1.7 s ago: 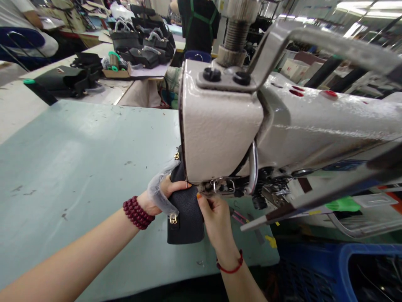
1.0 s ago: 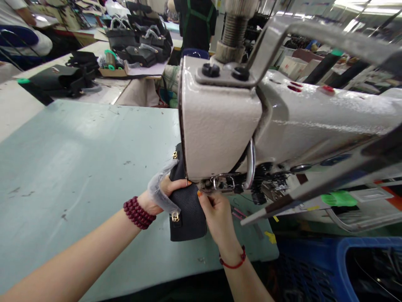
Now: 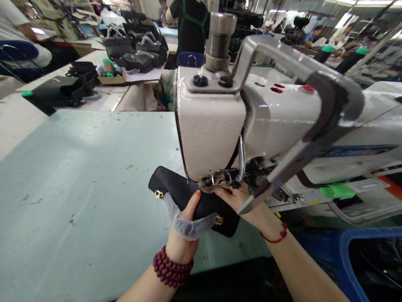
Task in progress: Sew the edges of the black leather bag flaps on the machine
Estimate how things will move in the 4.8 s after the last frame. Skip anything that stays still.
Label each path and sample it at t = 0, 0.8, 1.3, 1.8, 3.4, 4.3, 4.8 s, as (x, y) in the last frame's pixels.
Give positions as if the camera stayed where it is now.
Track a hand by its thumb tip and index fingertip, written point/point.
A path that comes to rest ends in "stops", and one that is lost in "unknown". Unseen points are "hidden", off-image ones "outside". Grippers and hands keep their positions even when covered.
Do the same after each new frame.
black leather bag flap with wrapped handle: (193, 202) (193, 202) (192, 201) (191, 197) (184, 199) (182, 195) (179, 191)
right hand: (218, 190)/(213, 192) (214, 191)/(212, 198) (212, 191)/(210, 199) (211, 191)/(209, 202) (204, 211)/(201, 224) (203, 204)/(202, 220) (201, 191)/(199, 210)

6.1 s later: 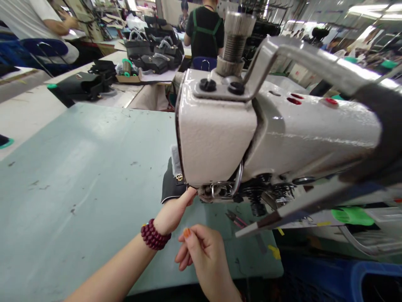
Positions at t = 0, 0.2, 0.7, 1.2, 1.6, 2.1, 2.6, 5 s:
black leather bag flap with wrapped handle: (174, 177) (174, 180) (166, 190) (166, 203) (167, 203) (158, 213) (157, 212) (155, 202)
left hand: (196, 189)/(200, 195) (194, 187)/(199, 192) (203, 197)/(204, 190) (206, 206)/(208, 200) (167, 218)/(173, 191) (189, 215)/(193, 191) (193, 211)/(194, 189) (191, 206)/(195, 187)
right hand: (186, 227)/(177, 244) (186, 228)/(177, 245) (192, 228)/(184, 251) (217, 207)/(213, 219) (200, 199)/(201, 221) (201, 197)/(201, 214) (204, 201)/(207, 220) (202, 207)/(196, 221)

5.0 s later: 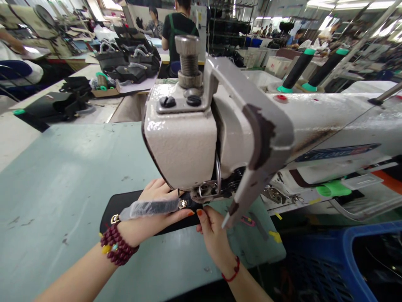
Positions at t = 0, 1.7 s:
black leather bag flap with wrapped handle: (151, 213) (173, 203)
left hand: (189, 210)/(190, 190) (176, 207)/(178, 199)

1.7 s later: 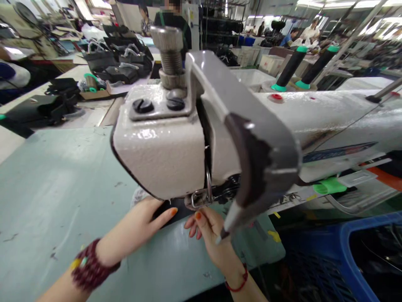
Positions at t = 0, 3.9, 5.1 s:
black leather bag flap with wrapped handle: (168, 209) hidden (194, 256)
right hand: (197, 209)/(188, 227) (209, 216)/(207, 231) (196, 207)/(200, 221)

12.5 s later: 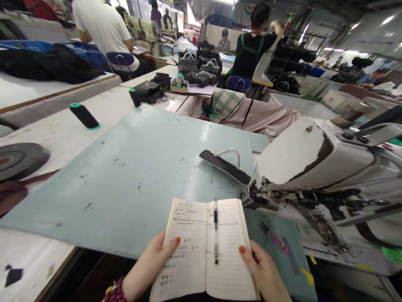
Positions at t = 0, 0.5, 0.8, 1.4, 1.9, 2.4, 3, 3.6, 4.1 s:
lined notebook with green cover: (207, 250) (201, 249) (201, 242) (201, 221) stops
clear pen with black grip: (216, 232) (216, 213) (208, 191) (210, 241) (228, 220) (210, 211) (207, 218) stops
left hand: (182, 235)/(185, 231) (171, 244)/(174, 238) (172, 238)/(175, 232) (189, 247)/(197, 229) (189, 238)/(195, 234) (183, 242)/(198, 221) (185, 242)/(197, 222) stops
right hand: (239, 246)/(235, 252) (214, 226)/(211, 213) (208, 195)/(201, 191) (199, 232)/(198, 243) (224, 211)/(215, 212) (198, 202)/(198, 203) (195, 207)/(196, 217) stops

